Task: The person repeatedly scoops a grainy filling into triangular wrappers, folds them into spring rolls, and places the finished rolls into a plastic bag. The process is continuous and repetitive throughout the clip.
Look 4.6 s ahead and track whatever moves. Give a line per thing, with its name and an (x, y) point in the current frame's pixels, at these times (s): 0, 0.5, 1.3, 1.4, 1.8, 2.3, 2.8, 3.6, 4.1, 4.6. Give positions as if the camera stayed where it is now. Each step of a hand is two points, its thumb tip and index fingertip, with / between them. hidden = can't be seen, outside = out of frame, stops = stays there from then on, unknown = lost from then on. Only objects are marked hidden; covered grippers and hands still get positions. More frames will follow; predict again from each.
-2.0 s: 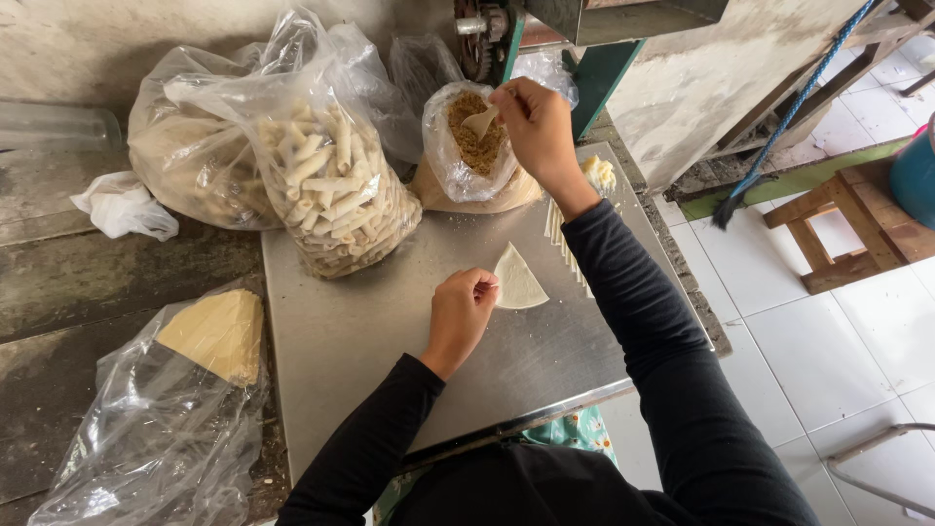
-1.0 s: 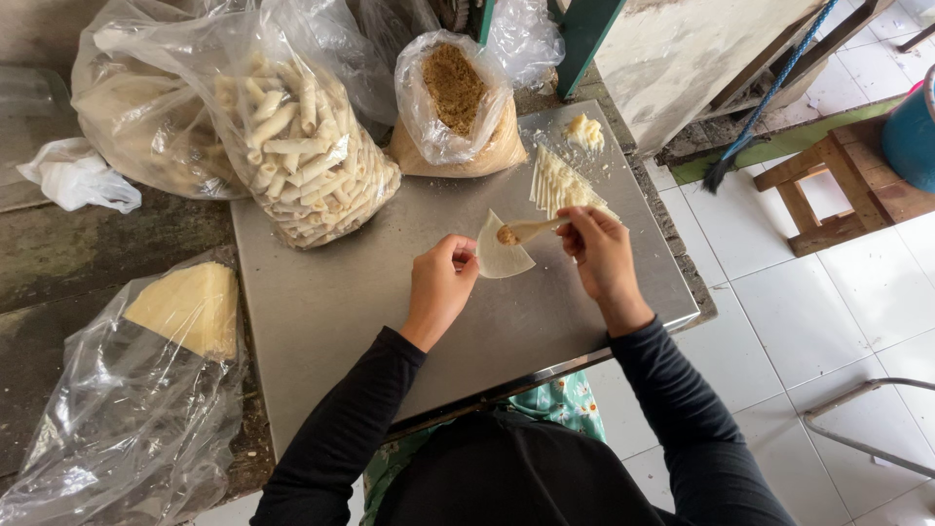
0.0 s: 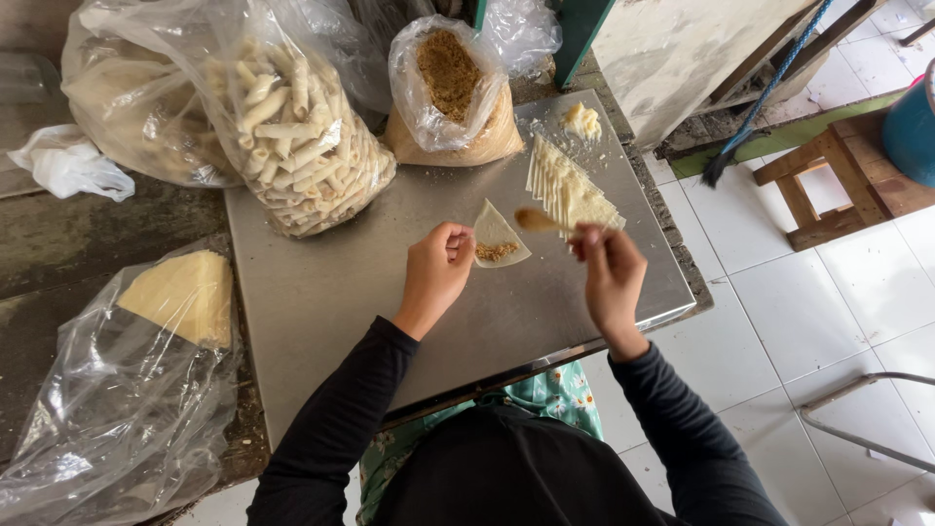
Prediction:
small plastic spoon: (549, 224) (456, 88) stops
left hand: (473, 240)/(471, 235) (481, 251)/(477, 240) (488, 250)/(482, 248) (486, 250)/(482, 248) (490, 268)/(485, 250) (487, 247)/(479, 247) (477, 255)/(475, 260) (483, 239)/(473, 242) (485, 234)/(480, 237) (483, 235)/(482, 237)
right hand: (588, 235)/(578, 230) (500, 110)/(499, 91) (522, 246)/(526, 246) (509, 251)/(512, 244) (503, 261)/(492, 244) (492, 243)/(495, 243) (501, 257)/(502, 249) (492, 240)/(504, 236) (499, 236)/(503, 230) (501, 236)/(501, 228)

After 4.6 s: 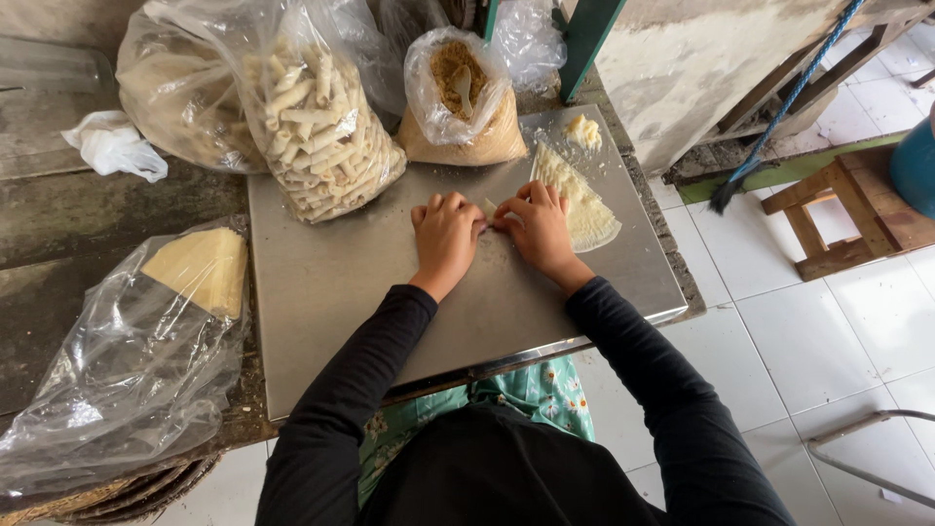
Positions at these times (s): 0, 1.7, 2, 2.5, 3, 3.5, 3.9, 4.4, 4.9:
small plastic spoon: (463, 89) (463, 89) (463, 89) (463, 89) (463, 89) (459, 78) (468, 53) (451, 54) (493, 57)
triangular pastry wrapper: (593, 221) (593, 221) (589, 211) (598, 182) (498, 223) stops
right hand: (499, 223)/(500, 216) (584, 248)/(588, 230) (575, 244)/(578, 235) (617, 158)/(610, 155) (489, 168)/(486, 156) (463, 93)/(468, 81) (467, 29)/(477, 22) (455, 34)/(456, 32) (530, 17)/(515, 30)

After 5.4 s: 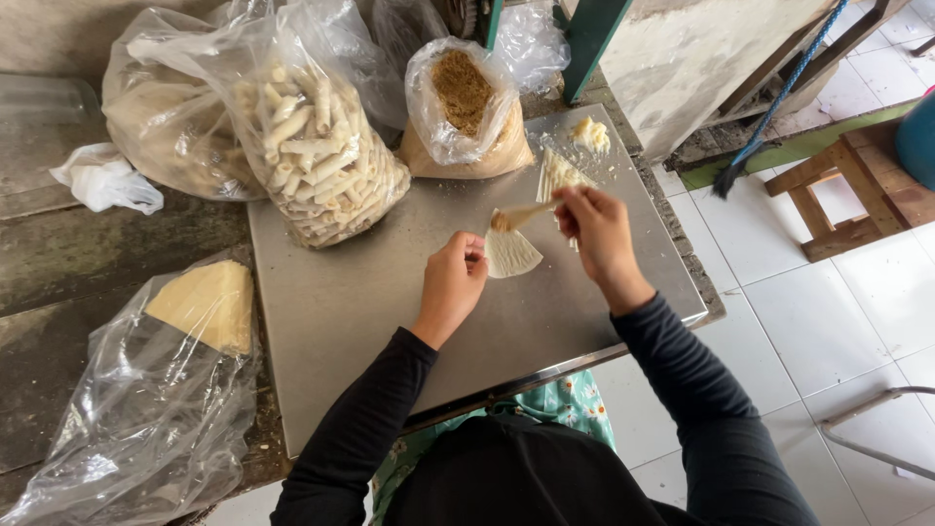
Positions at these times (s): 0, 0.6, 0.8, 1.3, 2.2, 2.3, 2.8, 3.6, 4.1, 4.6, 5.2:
small plastic spoon: (523, 213) (523, 266) (543, 263) (552, 189) (544, 192) (543, 227) (553, 219) (454, 108) stops
left hand: (484, 259)/(480, 243) (483, 259)/(480, 244) (484, 260)/(480, 244) (485, 259)/(481, 244) (487, 257)/(481, 242) (488, 255)/(482, 242) (490, 261)/(489, 245) (503, 263)/(501, 260) (505, 274)/(508, 264) (498, 265)/(502, 264) (499, 249)/(491, 250)
right hand: (571, 188)/(556, 192) (556, 289)/(542, 279) (571, 285)/(561, 277) (584, 204)/(579, 206) (599, 173)/(584, 179) (592, 208)/(575, 211) (578, 250)/(568, 247) (533, 255)/(545, 248) (520, 260)/(521, 243) (516, 267)/(512, 253) (511, 244)/(512, 239)

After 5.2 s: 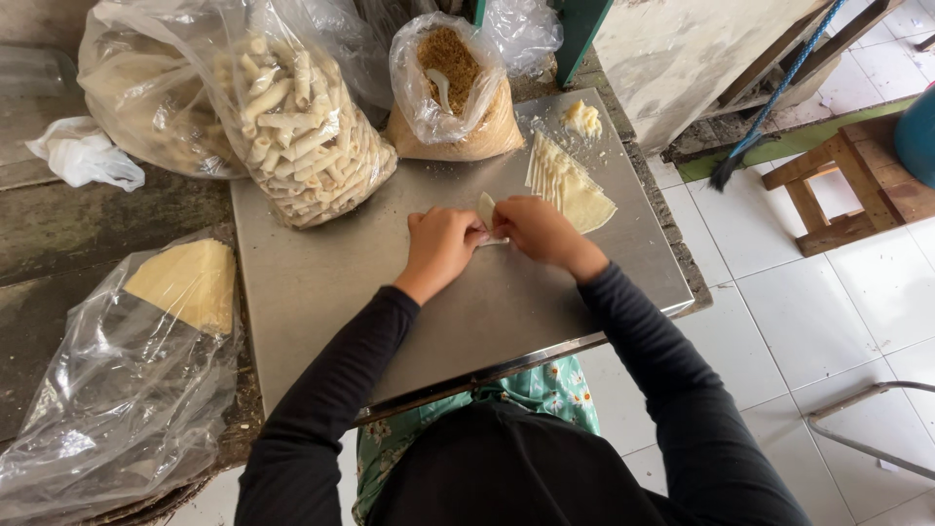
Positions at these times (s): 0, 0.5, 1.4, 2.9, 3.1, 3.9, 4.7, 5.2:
small plastic spoon: (441, 88) (441, 88) (441, 88) (441, 88) (441, 88) (441, 88) (441, 84) (456, 57)
triangular pastry wrapper: (589, 203) (589, 203) (589, 203) (589, 203) (589, 203) (589, 137) (490, 234) (489, 230)
left hand: (487, 235)/(479, 235) (485, 231)/(473, 230) (487, 229)/(479, 231) outside outside (554, 243)/(562, 229) (478, 236)/(473, 221) (479, 241)/(472, 224)
right hand: (499, 230)/(501, 225) (493, 230)/(501, 224) (502, 227)/(501, 219) (607, 188)/(610, 189) (587, 220)/(590, 210) (603, 127)/(601, 124) (441, 94)/(438, 82) (456, 32)/(454, 39)

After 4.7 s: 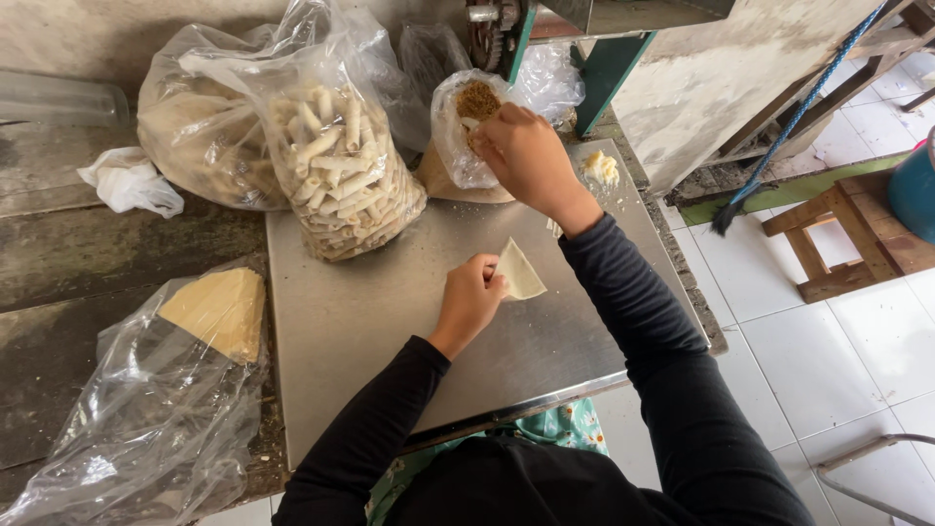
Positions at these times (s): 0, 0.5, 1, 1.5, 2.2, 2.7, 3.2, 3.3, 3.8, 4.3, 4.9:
small plastic spoon: (473, 131) (487, 106) (526, 107) (540, 262) (548, 288) (533, 103) (479, 130) stops
left hand: (505, 275)/(499, 259) (505, 280)/(499, 263) (500, 281)/(495, 265) (496, 280)/(491, 262) (500, 280)/(493, 262) (502, 284)/(501, 264) (515, 282)/(510, 277) stops
right hand: (480, 144)/(477, 132) (494, 87)/(491, 93) (583, 87)/(564, 91) (579, 253)/(565, 250) (577, 316)/(568, 303) (563, 144)/(565, 117) (547, 276)/(561, 268) (545, 283)/(556, 278) (547, 278)/(552, 278) (547, 279)/(551, 278) (528, 283)/(530, 269)

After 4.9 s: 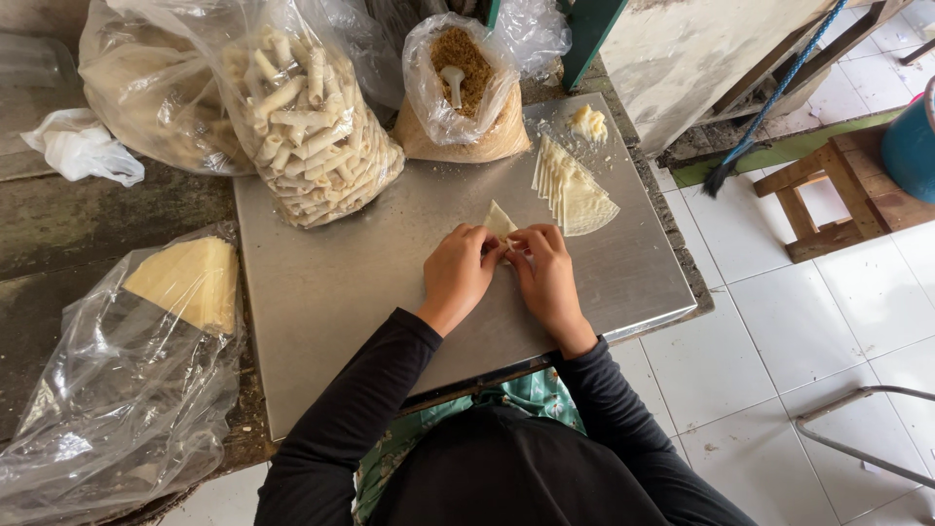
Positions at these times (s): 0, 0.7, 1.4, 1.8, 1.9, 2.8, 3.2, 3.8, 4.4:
triangular pastry wrapper: (501, 234) (496, 227) (495, 233) (501, 234) (502, 234) (499, 255) (483, 198) outside hidden
left hand: (499, 248)/(492, 245) (495, 242)/(490, 240) (491, 241)/(483, 244) (498, 249)/(493, 246) (496, 245)/(493, 244) (490, 251)/(483, 248) (475, 203)/(473, 200) outside (554, 239)/(557, 229)
right hand: (512, 252)/(514, 237) (502, 241)/(504, 238) (502, 243)/(512, 237) (508, 249)/(514, 240) (512, 248)/(513, 238) (508, 244)/(512, 243) (486, 194)/(499, 187) (610, 206)/(611, 209) (575, 237)/(578, 227)

